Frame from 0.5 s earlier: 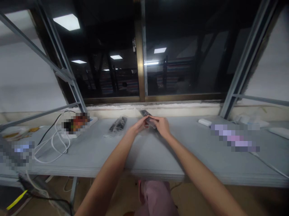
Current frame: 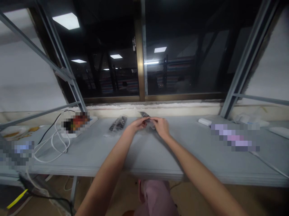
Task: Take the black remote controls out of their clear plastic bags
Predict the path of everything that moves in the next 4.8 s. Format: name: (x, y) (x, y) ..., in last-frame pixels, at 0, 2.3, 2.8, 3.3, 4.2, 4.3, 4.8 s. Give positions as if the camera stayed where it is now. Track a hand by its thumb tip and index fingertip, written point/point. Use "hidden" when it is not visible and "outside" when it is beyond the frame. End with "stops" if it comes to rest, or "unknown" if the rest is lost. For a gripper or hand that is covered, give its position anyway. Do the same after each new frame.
black remote control: (146, 117) (122, 122) (121, 123) stops
clear plastic bag: (146, 119) (120, 126) (119, 127) stops
clear plastic bag: hidden (144, 129) (144, 129) (144, 129) (143, 129) (144, 130) (145, 118)
left hand: (150, 117)/(148, 120) (124, 126)/(126, 122) (129, 119)/(128, 115) (140, 120)/(140, 119) (136, 119)/(135, 117) (138, 119)/(136, 117) (138, 117)/(144, 120)

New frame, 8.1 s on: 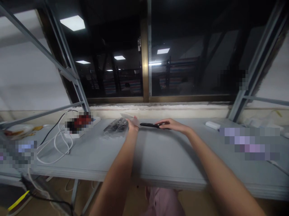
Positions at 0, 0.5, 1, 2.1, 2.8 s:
black remote control: (154, 125) (152, 125) (149, 122) (146, 125) (150, 119)
clear plastic bag: (131, 120) (132, 118) (133, 114) (145, 124) (151, 122)
left hand: (126, 119)/(134, 115) (128, 117)/(136, 114) (135, 113)/(143, 112) (139, 116)/(147, 115) (149, 117)/(155, 118)
right hand: (159, 127)/(155, 124) (156, 129)/(152, 125) (152, 126)/(150, 119) (151, 132)/(148, 123) (155, 125)/(154, 121)

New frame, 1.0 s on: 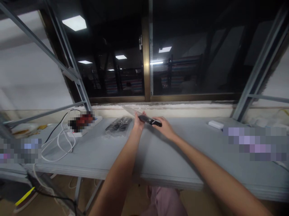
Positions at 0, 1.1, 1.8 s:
clear plastic bag: (135, 113) (146, 123) (153, 122)
left hand: (136, 112)/(144, 111) (140, 115)/(148, 114) (151, 116)/(156, 117)

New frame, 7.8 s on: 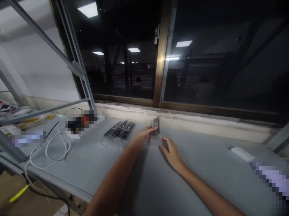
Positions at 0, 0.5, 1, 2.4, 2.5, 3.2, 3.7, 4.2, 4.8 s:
black remote control: (155, 127) (151, 130) (153, 128) (156, 137) (156, 136) (187, 135) (172, 141) (170, 140) (168, 140)
clear plastic bag: (155, 131) (155, 134) (155, 134) (155, 141) (153, 140) (153, 145) (153, 149) stops
right hand: (163, 145)/(161, 139) (163, 144)/(160, 144) (164, 146)/(158, 143) (165, 148)/(156, 144) (167, 148)/(158, 144) (192, 134)/(190, 135) (170, 146)/(171, 145) (167, 148)/(168, 137) (166, 148)/(167, 138)

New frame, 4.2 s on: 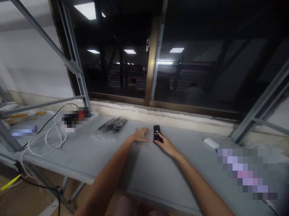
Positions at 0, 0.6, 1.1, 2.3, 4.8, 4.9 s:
black remote control: (118, 126) (118, 126) (118, 126) (141, 124) (151, 129) (151, 129)
clear plastic bag: (116, 130) (116, 130) (116, 130) (143, 126) (149, 131) (148, 129)
left hand: (152, 142)/(151, 131) (151, 136)/(149, 126) (125, 126)/(126, 124) (140, 122)/(141, 122) (146, 125)/(148, 126) (144, 123)/(146, 124)

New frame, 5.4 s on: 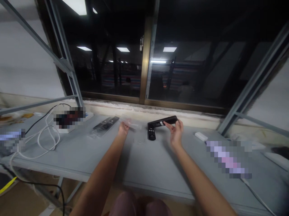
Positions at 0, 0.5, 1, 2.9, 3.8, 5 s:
black remote control: (163, 122) (161, 128) (159, 130) (156, 128) stops
clear plastic bag: (132, 126) (137, 131) (140, 137) (141, 135) stops
black remote in clear plastic bag: (108, 124) (108, 124) (108, 124) (108, 124) (112, 122) (141, 123)
left hand: (124, 122)/(126, 119) (137, 122)/(136, 118) (143, 131)/(143, 128) (140, 127)/(140, 121) (115, 123)/(111, 121) (141, 120)/(141, 120)
right hand: (177, 120)/(175, 121) (163, 128)/(163, 127) (158, 134)/(159, 128) (153, 135)/(152, 131) (152, 135)/(152, 131) (151, 133)/(149, 132)

